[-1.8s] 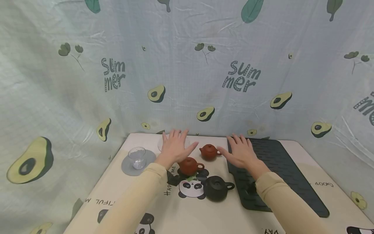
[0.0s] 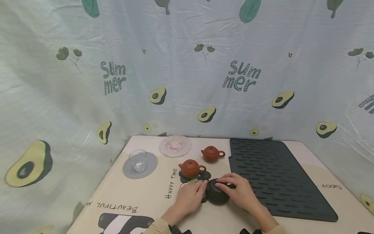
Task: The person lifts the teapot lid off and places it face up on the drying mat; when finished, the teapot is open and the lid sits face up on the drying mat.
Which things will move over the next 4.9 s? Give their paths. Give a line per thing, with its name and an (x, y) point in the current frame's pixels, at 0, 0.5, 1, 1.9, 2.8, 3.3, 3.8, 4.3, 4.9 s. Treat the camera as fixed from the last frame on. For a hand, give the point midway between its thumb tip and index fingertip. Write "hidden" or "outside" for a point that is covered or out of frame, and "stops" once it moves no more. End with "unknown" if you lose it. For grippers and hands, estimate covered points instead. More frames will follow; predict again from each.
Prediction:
black teapot lid: (219, 185) (219, 185) (219, 185) (221, 178) (231, 175) (234, 175) (235, 175) (237, 172) (240, 171)
right hand: (214, 183) (214, 183) (214, 183) (219, 175) (228, 168) (231, 168) (231, 169) (235, 166) (235, 165)

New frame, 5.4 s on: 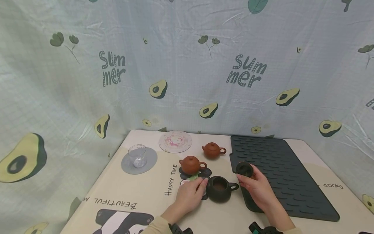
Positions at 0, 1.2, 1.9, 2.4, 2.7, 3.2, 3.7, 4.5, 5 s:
black teapot lid: (244, 169) (248, 170) (249, 170) (250, 170) (251, 170) (254, 170) (256, 169) (263, 169) (267, 169)
right hand: (237, 169) (242, 168) (243, 169) (244, 168) (247, 168) (250, 168) (253, 168) (259, 168) (264, 167)

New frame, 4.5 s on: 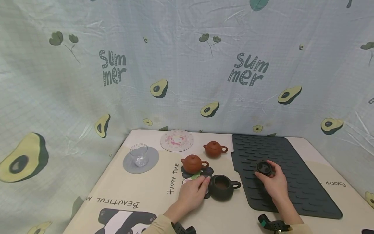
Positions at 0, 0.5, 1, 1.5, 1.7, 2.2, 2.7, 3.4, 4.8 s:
black teapot lid: (265, 168) (269, 168) (276, 168) stops
right hand: (261, 167) (266, 166) (274, 166) stops

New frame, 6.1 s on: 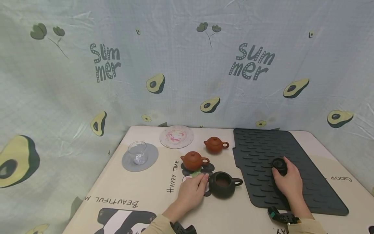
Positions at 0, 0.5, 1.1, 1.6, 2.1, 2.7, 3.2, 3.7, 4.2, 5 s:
left hand: (204, 180) (204, 180) (204, 181) (203, 181) (203, 181) (204, 181) (203, 180) (197, 174) (180, 164) (179, 158)

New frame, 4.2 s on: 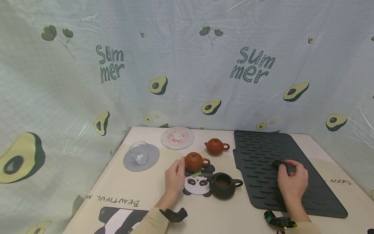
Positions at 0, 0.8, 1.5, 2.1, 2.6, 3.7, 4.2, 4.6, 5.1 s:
right hand: (283, 163) (207, 147) (192, 155) (190, 158) stops

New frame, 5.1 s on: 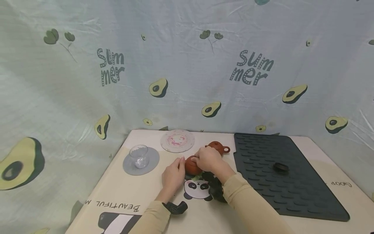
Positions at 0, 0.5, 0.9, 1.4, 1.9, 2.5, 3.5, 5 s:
right hand: (191, 160) (191, 162) (190, 161) (190, 163) (189, 159) (188, 157) (191, 155) (193, 152)

